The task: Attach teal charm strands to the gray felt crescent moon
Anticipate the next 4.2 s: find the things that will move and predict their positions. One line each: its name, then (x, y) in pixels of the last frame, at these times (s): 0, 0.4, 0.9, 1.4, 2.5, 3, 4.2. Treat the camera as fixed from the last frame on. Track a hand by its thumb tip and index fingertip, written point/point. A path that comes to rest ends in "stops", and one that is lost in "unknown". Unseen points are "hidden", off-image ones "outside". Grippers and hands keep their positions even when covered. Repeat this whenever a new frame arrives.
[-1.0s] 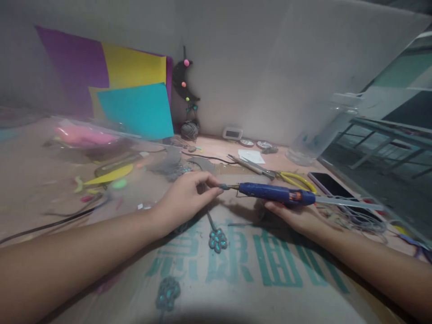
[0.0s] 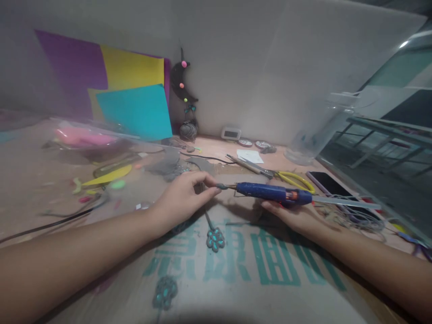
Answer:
blue hot glue gun: (275, 193) (274, 194) (274, 194) (274, 195) (278, 138) (268, 148) (268, 148)
teal and gray teardrop charm: (221, 186) (221, 186) (221, 186) (222, 187) (220, 183) (221, 186) (225, 195)
short gray cord: hidden hidden hidden hidden (257, 206) (257, 206) (239, 198)
right hand: (260, 200)/(267, 204) (259, 200)/(268, 205) (259, 200)/(270, 206) (260, 201)/(269, 206) (268, 151)/(271, 153) (281, 157)/(284, 154) (244, 197)/(238, 199)

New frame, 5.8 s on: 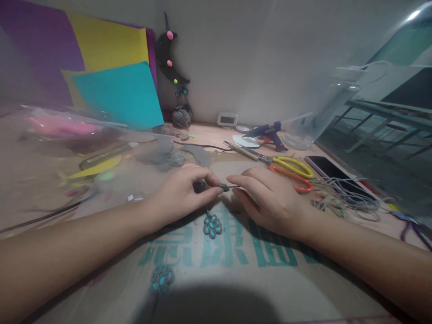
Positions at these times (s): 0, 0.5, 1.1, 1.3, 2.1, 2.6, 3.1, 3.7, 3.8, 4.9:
right hand: (238, 191)/(229, 186) (237, 192)/(233, 192) (235, 192)/(232, 192) (230, 199)/(228, 179) (231, 186)/(230, 189) (230, 188)/(233, 189) (229, 188)/(232, 190) (232, 191)/(232, 185) (233, 188)/(231, 186) (229, 188)/(230, 192)

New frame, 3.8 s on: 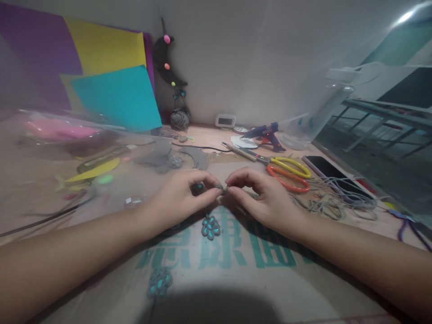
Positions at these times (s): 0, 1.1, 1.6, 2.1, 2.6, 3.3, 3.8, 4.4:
right hand: (230, 189)/(228, 187) (227, 190)/(228, 194) (229, 188)/(230, 189) (234, 186)/(236, 182) (234, 189)/(228, 186) (235, 190)/(228, 187) stops

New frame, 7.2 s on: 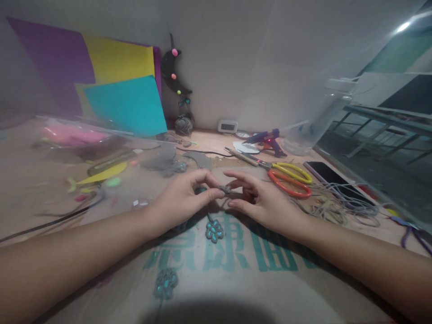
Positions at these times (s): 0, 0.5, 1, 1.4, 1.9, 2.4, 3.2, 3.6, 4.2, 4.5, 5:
teal and gray teardrop charm: (226, 190) (226, 192) (226, 192) (226, 192) (226, 192) (233, 189) (232, 187) (231, 193) (232, 193) (228, 197) (230, 201)
short gray cord: (236, 193) (238, 189) (236, 189) (235, 190) (235, 191) (238, 179) (238, 174) (234, 178) (237, 180) (233, 185) (235, 185)
left hand: (223, 190)/(217, 193) (225, 191)/(218, 196) (225, 192)/(218, 197) (224, 191)/(217, 197) (224, 191)/(218, 197) (224, 191)/(219, 201) (228, 188)/(231, 179) (228, 193)/(230, 190) (225, 181)/(236, 194) (232, 200)/(238, 203) (231, 208)/(227, 207)
right hand: (231, 201)/(222, 174) (237, 194)/(232, 189) (238, 195)/(228, 196) (238, 197)/(234, 191) (236, 194)/(232, 184) (244, 177)/(236, 181) (244, 172)/(236, 172) (236, 173)/(231, 172) (241, 172)/(241, 176) (237, 178)/(235, 183) (240, 169)/(239, 173)

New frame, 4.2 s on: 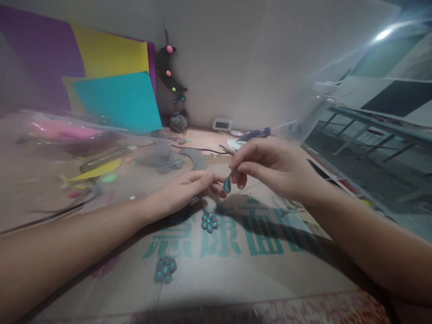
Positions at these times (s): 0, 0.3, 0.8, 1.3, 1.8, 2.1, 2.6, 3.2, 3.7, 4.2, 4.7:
teal and gray teardrop charm: (227, 185) (223, 189) (225, 194) (228, 195) (223, 183) (221, 184) (221, 187) (222, 189) (222, 189) (220, 191) (209, 192)
short gray cord: (231, 174) (228, 179) (229, 179) (231, 179) (227, 169) (227, 178) (228, 184) (225, 181) (226, 182) (228, 179) (231, 175)
left hand: (220, 176)/(230, 187) (226, 193)/(232, 196) (226, 200)/(222, 200) (226, 197)/(225, 203) (223, 187)/(221, 189) (220, 183)/(217, 189) (219, 186)/(216, 193) (220, 187)/(216, 194) (221, 188)/(219, 194) (224, 189)/(224, 186) (217, 182)/(208, 186)
right hand: (235, 166)/(234, 170) (231, 172)/(229, 176) (234, 165)/(233, 168) (234, 164)/(234, 171) (232, 170)/(228, 168) (229, 181)/(228, 180) (230, 185)/(224, 187) (229, 178)/(227, 179) (228, 179)/(228, 184) (227, 179)/(223, 185) (251, 175)/(250, 178)

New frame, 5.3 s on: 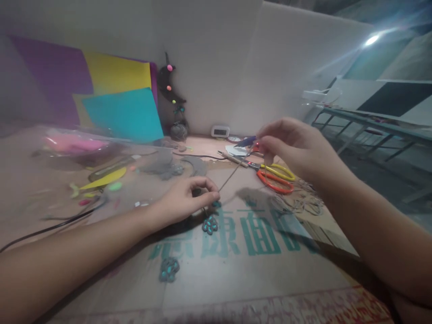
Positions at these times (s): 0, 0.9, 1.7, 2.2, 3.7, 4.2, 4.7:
teal and gray teardrop charm: (215, 203) (216, 203) (235, 196) (233, 196) (238, 170) (237, 170) (239, 174)
short gray cord: (234, 172) (222, 185) (234, 184) (234, 183) (243, 153) (240, 155) (241, 157)
gray cord-wrapped crescent moon with charms: (161, 163) (161, 163) (161, 157) (163, 150) (231, 90) (237, 104) (243, 104)
left hand: (220, 194)/(215, 198) (218, 190)/(215, 197) (159, 155)/(155, 158) (167, 163)/(160, 163) (232, 114)/(220, 128) (235, 121)/(226, 135) (244, 125)/(233, 140)
right hand: (258, 139)/(259, 141) (227, 181)/(227, 185) (244, 176)/(236, 178) (241, 175)/(237, 175) (244, 142)/(251, 146) stops

